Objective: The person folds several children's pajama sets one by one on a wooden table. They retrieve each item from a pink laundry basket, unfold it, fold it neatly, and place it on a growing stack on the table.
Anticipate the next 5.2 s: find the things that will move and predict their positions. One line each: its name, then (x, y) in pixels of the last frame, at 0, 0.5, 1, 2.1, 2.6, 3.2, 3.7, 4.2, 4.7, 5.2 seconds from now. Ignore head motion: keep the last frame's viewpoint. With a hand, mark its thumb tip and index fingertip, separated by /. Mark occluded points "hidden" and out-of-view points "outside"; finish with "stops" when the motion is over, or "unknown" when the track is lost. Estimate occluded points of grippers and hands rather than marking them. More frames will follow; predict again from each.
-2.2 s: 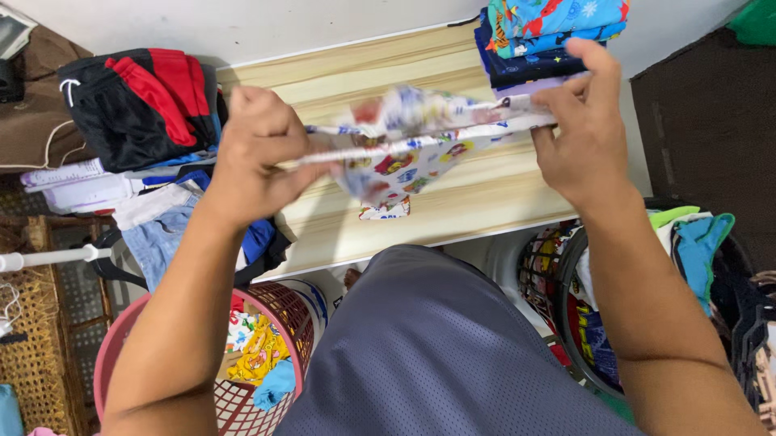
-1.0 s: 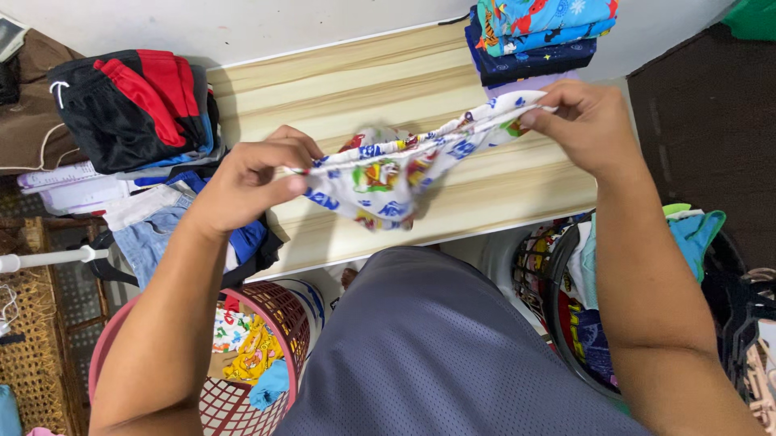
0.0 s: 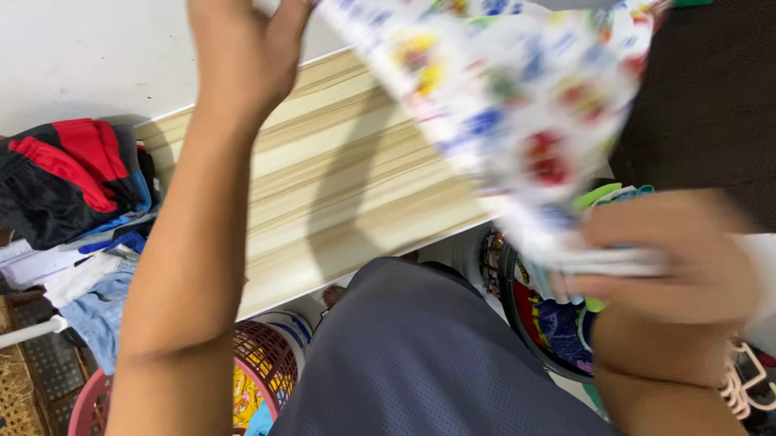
white Paw Patrol pajama pants: (521, 97) (321, 128) (324, 122) (300, 151) (300, 148) (327, 162) (326, 160) (331, 170) (338, 163) (317, 161)
left hand: (297, 4)/outside (199, 191)/(203, 164) (267, 208)/(255, 183) (270, 238)/(256, 222) (268, 237)/(256, 223) (266, 233)/(258, 220) (267, 233)/(258, 221) (249, 215)/(237, 209) (236, 183)/(228, 188) (204, 201)/(199, 204)
right hand: (547, 266)/(542, 237) (344, 248)/(328, 235) (453, 166)/(453, 151) (408, 95)/(416, 91) (453, 125)/(458, 126) (455, 121)/(455, 121) (447, 116)/(449, 115) (483, 160)/(484, 160) (465, 140)/(473, 140) (479, 119)/(481, 122)

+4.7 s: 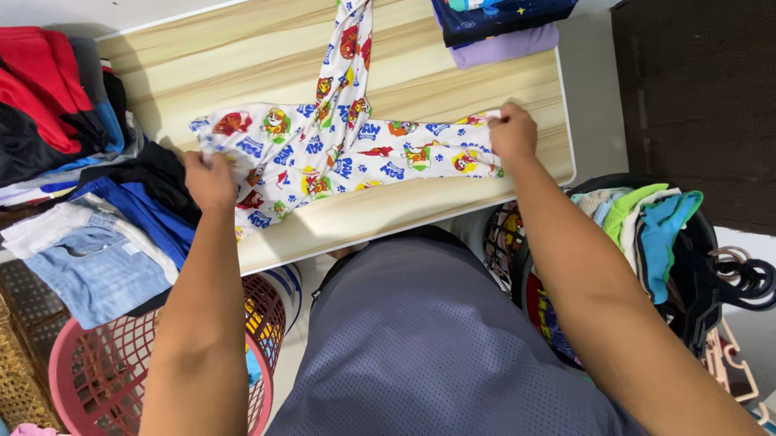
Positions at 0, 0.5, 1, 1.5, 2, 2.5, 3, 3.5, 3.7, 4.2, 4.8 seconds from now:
white Paw Patrol pajama pants: (339, 148) (318, 158) (333, 166) (323, 146) (328, 147) (335, 158) (316, 162) (300, 162) (323, 154) (347, 156) (355, 155)
left hand: (216, 155)/(207, 158) (177, 183)/(172, 186) (214, 174)/(193, 173) (201, 163)/(176, 154) (243, 224)/(237, 206) (244, 200)/(243, 177) (266, 219)/(248, 188) (267, 246)/(258, 215) (272, 240)/(260, 212) (282, 210)/(277, 198) (303, 221)/(300, 205)
right hand: (490, 118)/(501, 120) (515, 103)/(516, 107) (479, 114)/(493, 108) (484, 89)/(493, 85) (498, 97)/(504, 90) (494, 108)/(498, 104) (391, 77)/(390, 60) outside (484, 33)/(494, 34) (503, 107)/(511, 106) (535, 122)/(547, 121)

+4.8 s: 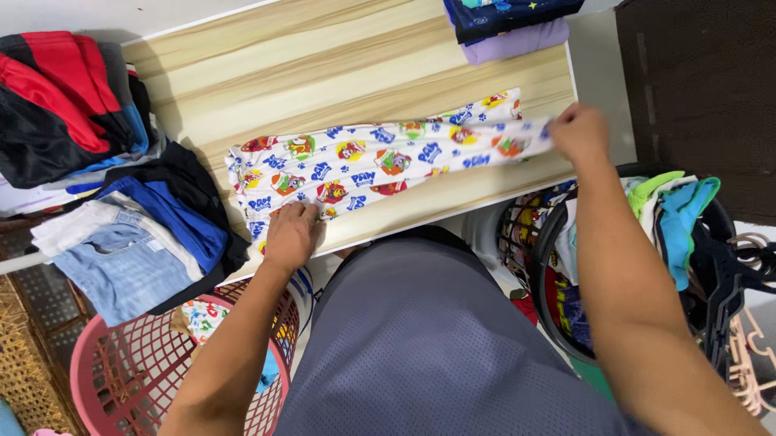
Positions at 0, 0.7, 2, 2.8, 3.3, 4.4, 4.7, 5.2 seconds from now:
white Paw Patrol pajama pants: (370, 160) (372, 166) (337, 168) (346, 165) (361, 163) (357, 161) (320, 170) (335, 167)
left hand: (320, 226)/(316, 211) (300, 217)/(286, 176) (292, 219)/(276, 193) (290, 219)/(273, 205) (293, 218)/(275, 204) (291, 218)/(281, 208) (289, 221)/(281, 209) (294, 228)/(289, 216)
right hand: (549, 126)/(561, 125) (520, 115)/(531, 116) (424, 161)/(429, 145) (434, 140)/(450, 127) (503, 127)/(499, 114) (466, 129)/(476, 126) (383, 172)/(391, 160) (398, 150)/(407, 143)

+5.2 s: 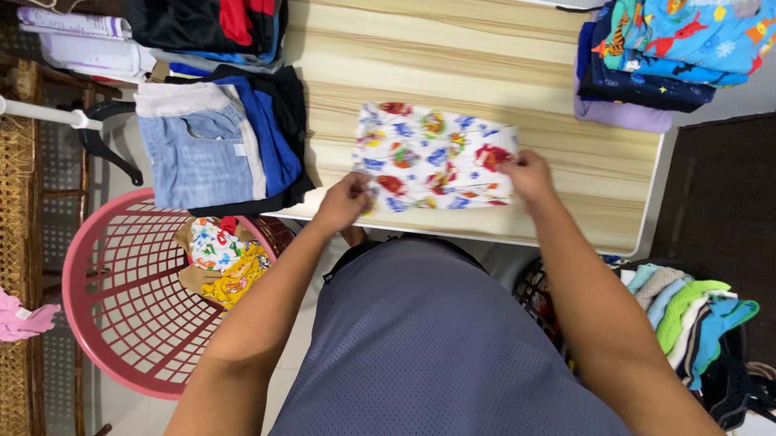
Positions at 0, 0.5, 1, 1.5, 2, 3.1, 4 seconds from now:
white Paw Patrol pajama pants: (433, 157) (422, 165) (438, 163) (556, 149) outside (699, 18) hidden
yellow Tom and Jerry pajama pants: (238, 277) (238, 277) (238, 277) (238, 277) (238, 277) (238, 277) (258, 278)
left hand: (370, 195)/(369, 182) (391, 167)/(380, 151) (414, 167)/(419, 166) (516, 163)/(518, 145) (758, 41)/(741, 14) (371, 279)/(362, 257) (306, 264)/(300, 263)
right hand: (495, 168)/(504, 166) (450, 173)/(465, 159) (443, 183)/(450, 157) (586, 186)/(604, 163) outside (679, 15)/outside (335, 218)/(331, 202)

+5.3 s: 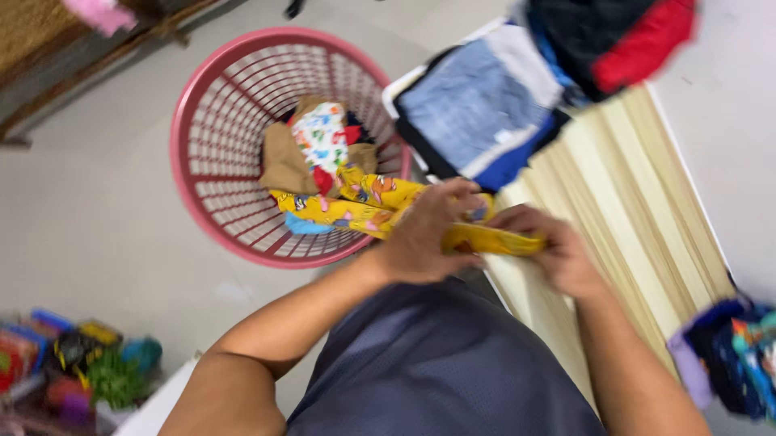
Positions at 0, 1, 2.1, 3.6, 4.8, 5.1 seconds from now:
yellow Tom and Jerry pajama pants: (394, 216) outside outside outside (606, 273) (595, 251)
left hand: (475, 261)/(477, 204) outside (745, 330)/outside outside (540, 203)/(554, 194) (525, 211)/(541, 199)
right hand: (516, 252)/(502, 238) outside outside outside (601, 384)/(600, 380) outside

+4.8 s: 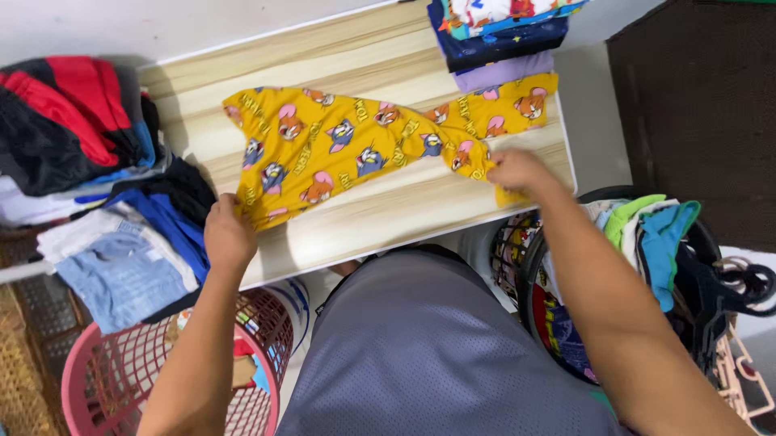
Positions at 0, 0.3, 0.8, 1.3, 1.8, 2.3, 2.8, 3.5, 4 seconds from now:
yellow Tom and Jerry pajama pants: (364, 139) (332, 150) (336, 148) (332, 150) (341, 164) (344, 164) (345, 164) (345, 163) (331, 146)
left hand: (247, 216)/(239, 202) (247, 235)/(237, 219) (226, 219)/(215, 211) (200, 216)/(184, 210) (199, 216)/(182, 210) (205, 215)/(189, 209) (207, 214)/(192, 207) (206, 215)/(195, 209) (191, 208)/(176, 202)
right hand: (490, 171)/(492, 166) (429, 56)/(413, 31) (528, 118)/(544, 110) (585, 75)/(588, 84) (561, 104)/(557, 99) (522, 114)/(529, 114) (534, 120)/(537, 120) (529, 110)/(536, 117) (582, 62)/(585, 62)

